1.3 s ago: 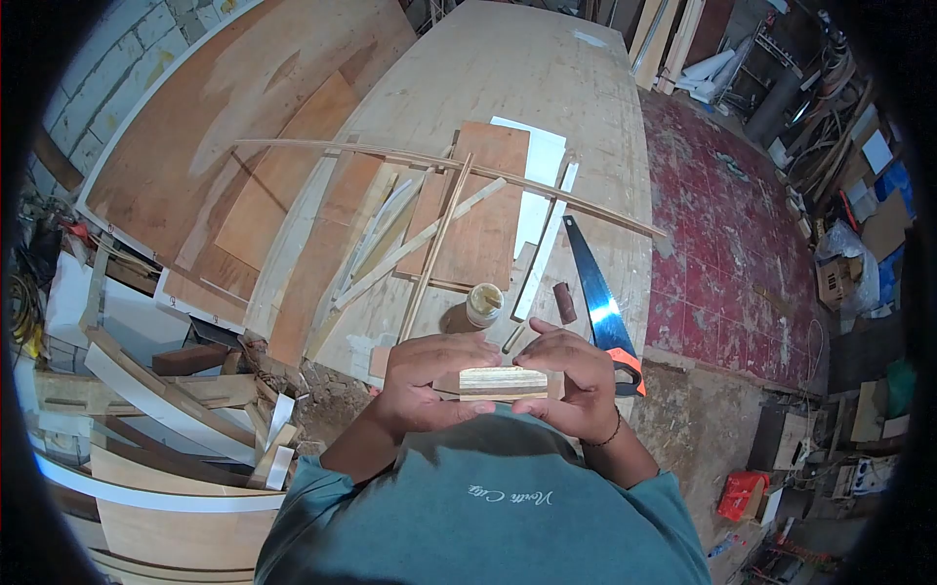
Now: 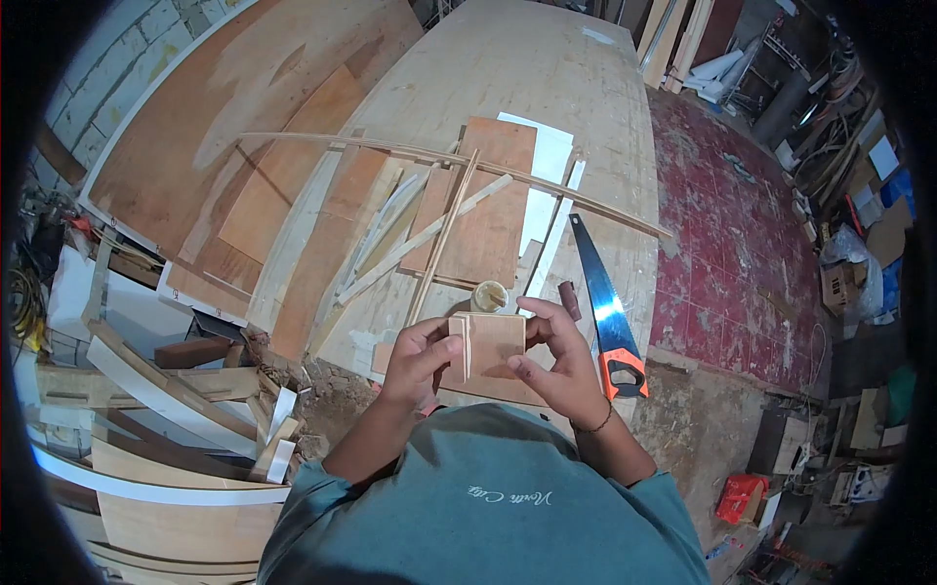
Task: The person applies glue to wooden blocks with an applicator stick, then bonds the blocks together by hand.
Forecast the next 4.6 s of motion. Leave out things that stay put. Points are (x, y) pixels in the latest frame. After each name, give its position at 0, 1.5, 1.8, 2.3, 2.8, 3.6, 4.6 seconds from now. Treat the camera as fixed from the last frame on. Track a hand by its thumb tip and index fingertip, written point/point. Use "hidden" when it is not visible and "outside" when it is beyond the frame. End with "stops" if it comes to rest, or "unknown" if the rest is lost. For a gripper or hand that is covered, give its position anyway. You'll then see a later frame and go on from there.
flat rectangular plywood block: (489, 345) (494, 348) (476, 365) (452, 372) hidden hidden hidden
narrow wooden block: (519, 332) (519, 332) (519, 332) (516, 338) (491, 346) (492, 350) (481, 356)
left hand: (458, 341)/(472, 323) (448, 345)/(449, 345) (470, 352)/(473, 350) (445, 367)/(440, 370) (455, 350)/(458, 355) (476, 341)/(505, 331) (467, 359)/(487, 348)
right hand: (509, 361)/(520, 302) (504, 350)/(505, 350) (491, 350)/(484, 349) (513, 353)/(521, 330) (490, 371)/(504, 320) (490, 397)/(507, 305) (502, 368)/(502, 337)

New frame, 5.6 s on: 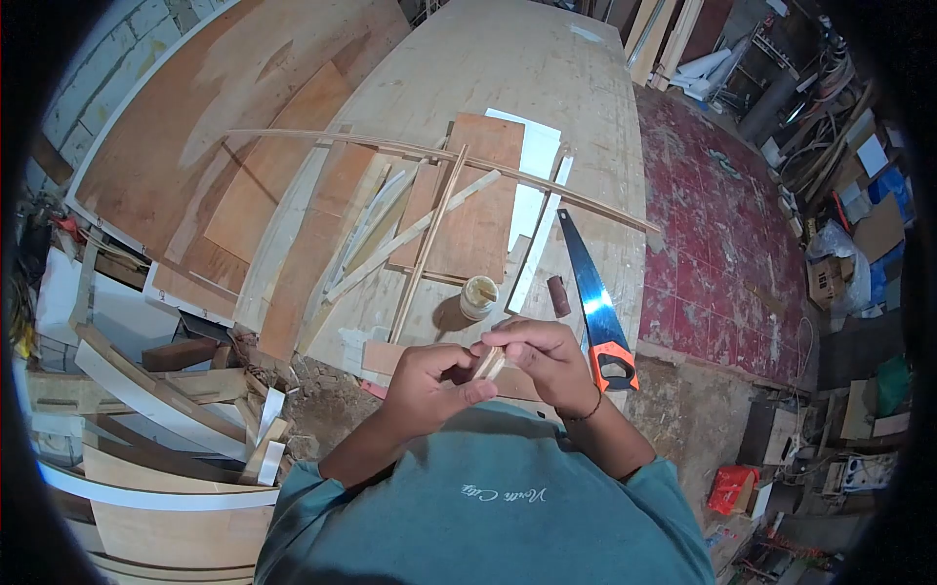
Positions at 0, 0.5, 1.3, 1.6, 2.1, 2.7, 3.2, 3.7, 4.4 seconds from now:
narrow wooden block: (488, 367) (476, 373) (475, 358) (444, 339) (420, 332) (421, 328) (457, 296) (485, 295) (490, 292)
wooden glue applicator stick: (485, 294) (485, 294) (485, 294) (485, 294) (479, 288) (532, 288) (576, 324) (567, 337) (585, 323)
left hand: (492, 387)/(479, 374) (453, 366)/(486, 376) (465, 363)/(487, 359) (441, 350)/(462, 335) (413, 334)/(425, 316) (416, 330)/(419, 313) (439, 306)/(457, 272) (466, 304)/(482, 269) (465, 298)/(488, 272)
right hand: (503, 356)/(482, 339) (499, 352)/(474, 339) (497, 339)/(499, 332) (537, 272)/(540, 262) (487, 295)/(487, 290) (577, 292)/(569, 292) (608, 349)/(598, 328) (604, 362)/(592, 344) (616, 355)/(605, 329)

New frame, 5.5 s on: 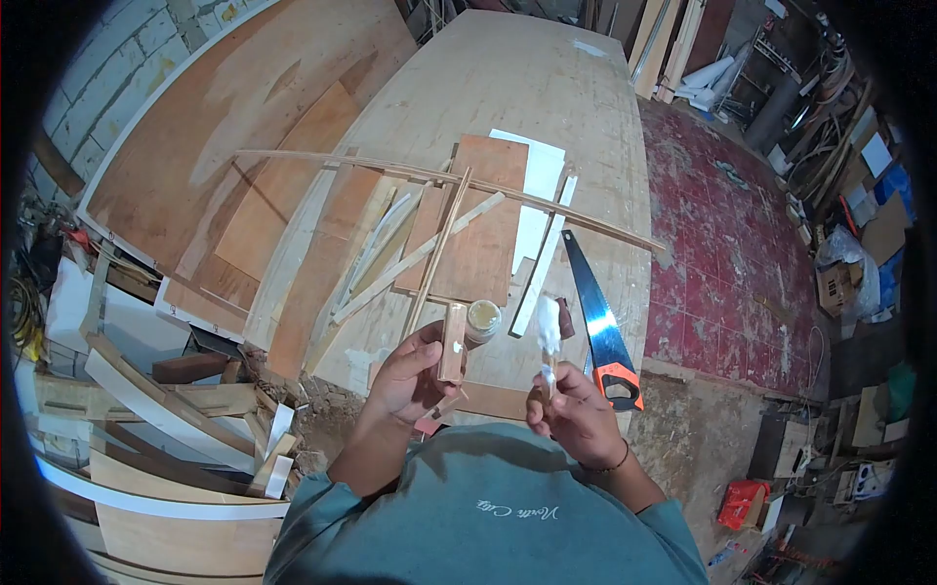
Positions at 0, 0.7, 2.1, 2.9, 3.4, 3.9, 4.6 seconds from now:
narrow wooden block: (452, 344) (453, 367) (459, 350) (495, 375) (504, 369) (503, 383) (506, 373)
wooden glue applicator stick: (549, 348) (518, 369) (544, 376) (525, 347) (513, 371) (526, 342) (490, 384)
left hand: (427, 343)/(459, 324) (426, 369)/(461, 339) (438, 347)/(465, 329) (476, 367)/(509, 354) (481, 370)/(507, 354) (482, 369)/(512, 370) (481, 368)/(506, 374)
right hand: (564, 393)/(531, 386) (559, 391)/(562, 374) (572, 398)/(576, 382) (550, 384)/(534, 384) (542, 400)/(537, 386) (544, 385)/(546, 370) (527, 402)/(529, 387)

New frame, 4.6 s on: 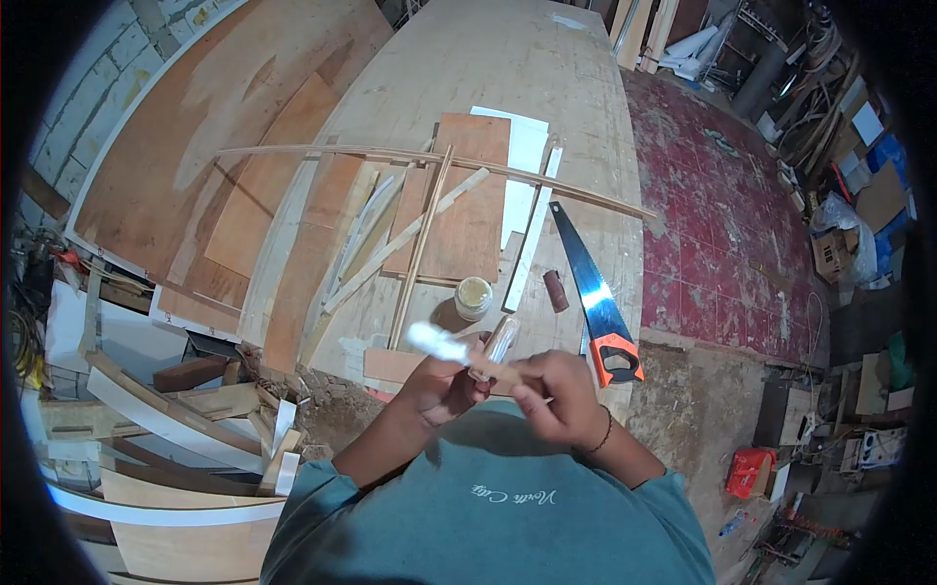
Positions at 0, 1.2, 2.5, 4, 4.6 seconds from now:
narrow wooden block: (495, 348) (496, 354) (496, 357) (449, 348) (415, 358)
wooden glue applicator stick: (471, 358) (500, 305) (491, 325) (501, 292) (480, 292)
left hand: (469, 345)/(496, 350) (476, 340)/(507, 342) (476, 349)/(505, 345) (436, 357)/(452, 334) (402, 367)/(416, 344)
right hand: (518, 377)/(519, 361) (528, 360)/(539, 341) (527, 373)/(537, 350) (525, 308)/(532, 308) (491, 296)/(502, 293)

